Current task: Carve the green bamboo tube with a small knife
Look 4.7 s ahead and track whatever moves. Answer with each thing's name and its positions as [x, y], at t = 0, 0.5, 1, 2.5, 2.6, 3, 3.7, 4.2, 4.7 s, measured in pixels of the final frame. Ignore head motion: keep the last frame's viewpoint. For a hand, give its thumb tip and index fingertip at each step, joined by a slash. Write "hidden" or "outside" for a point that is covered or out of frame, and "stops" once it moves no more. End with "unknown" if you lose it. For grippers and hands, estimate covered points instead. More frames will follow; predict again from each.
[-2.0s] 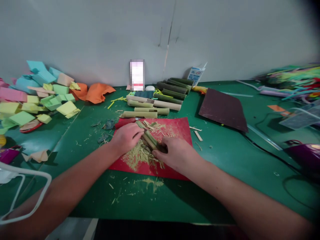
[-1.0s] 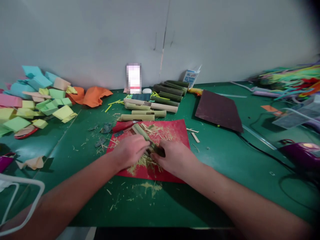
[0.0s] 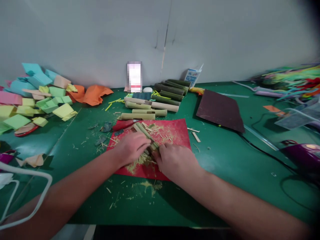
green bamboo tube with carved slot: [149, 140] [149, 141] [149, 139] [147, 127] [147, 126] [147, 131] [150, 160] [144, 131] [151, 138]
small grey sandpaper piece: hidden hidden hidden [133, 119] [134, 120] [144, 128] [143, 145] [106, 112] [131, 121]
left hand: [146, 139]/[148, 139] [141, 129]/[141, 131] [147, 135]/[146, 138] [134, 121]/[135, 121] [135, 122]/[136, 124] [143, 129]/[145, 129] [144, 142]/[143, 146] [104, 108]/[105, 110] [129, 119]/[129, 121]
right hand: [157, 150]/[163, 155] [157, 151]/[163, 156] [156, 151]/[163, 155] [156, 139]/[160, 139] [156, 140]/[159, 138] [156, 140]/[156, 136] [162, 138]/[153, 127] [161, 140]/[160, 135] [158, 149]/[164, 148]

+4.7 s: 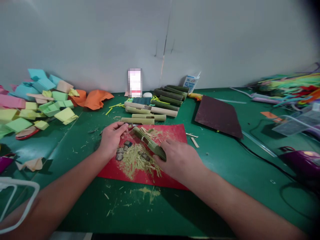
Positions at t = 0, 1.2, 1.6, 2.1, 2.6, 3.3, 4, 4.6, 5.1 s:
left hand: [128, 125]/[128, 127] [132, 133]/[136, 129] [140, 141]/[143, 139] [139, 136]/[139, 138] [142, 138]/[142, 141] [138, 136]/[138, 139] [137, 135]/[136, 139] [133, 129]/[135, 129] [135, 133]/[136, 131]

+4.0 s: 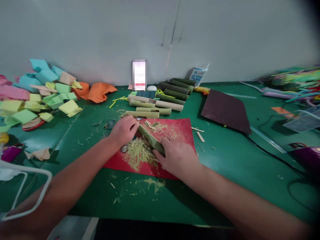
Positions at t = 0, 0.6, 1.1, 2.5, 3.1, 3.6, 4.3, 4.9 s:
left hand: [142, 129]/[141, 133] [139, 123]/[140, 123] [140, 127]/[141, 126] [138, 128]/[144, 125] [139, 127]/[139, 123] [140, 127]/[142, 126] [140, 128]/[141, 124] [144, 129]/[145, 131]

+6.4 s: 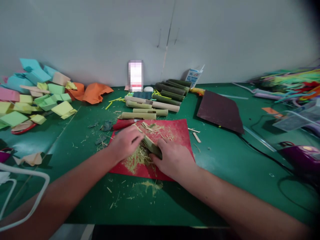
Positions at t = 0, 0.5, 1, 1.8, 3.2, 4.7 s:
left hand: [140, 134]/[141, 136] [142, 135]/[141, 138] [141, 132]/[140, 135] [135, 122]/[135, 128] [135, 124]/[134, 123] [133, 124]/[133, 124]

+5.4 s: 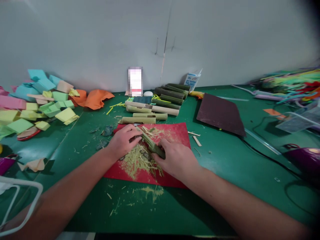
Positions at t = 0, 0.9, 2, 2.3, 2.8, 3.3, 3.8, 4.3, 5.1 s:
small grey sandpaper piece: [141, 134] hidden hidden hidden hidden [137, 127] [138, 129] [136, 129] [140, 138]
left hand: [140, 137]/[144, 133] [143, 138]/[146, 137] [142, 139]/[145, 137] [142, 139]/[144, 137] [144, 145]/[147, 143] [137, 129]/[137, 132] [139, 132]/[138, 128] [137, 132]/[137, 130] [140, 136]/[141, 136]

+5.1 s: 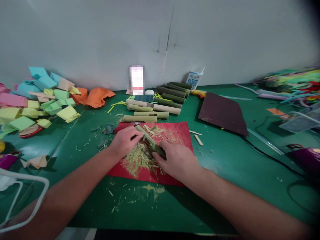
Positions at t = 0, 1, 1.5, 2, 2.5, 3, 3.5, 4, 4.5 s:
left hand: [142, 134]/[143, 135] [143, 137]/[143, 138] [143, 137]/[143, 138] [146, 139]/[146, 140] [149, 143]/[149, 145] stops

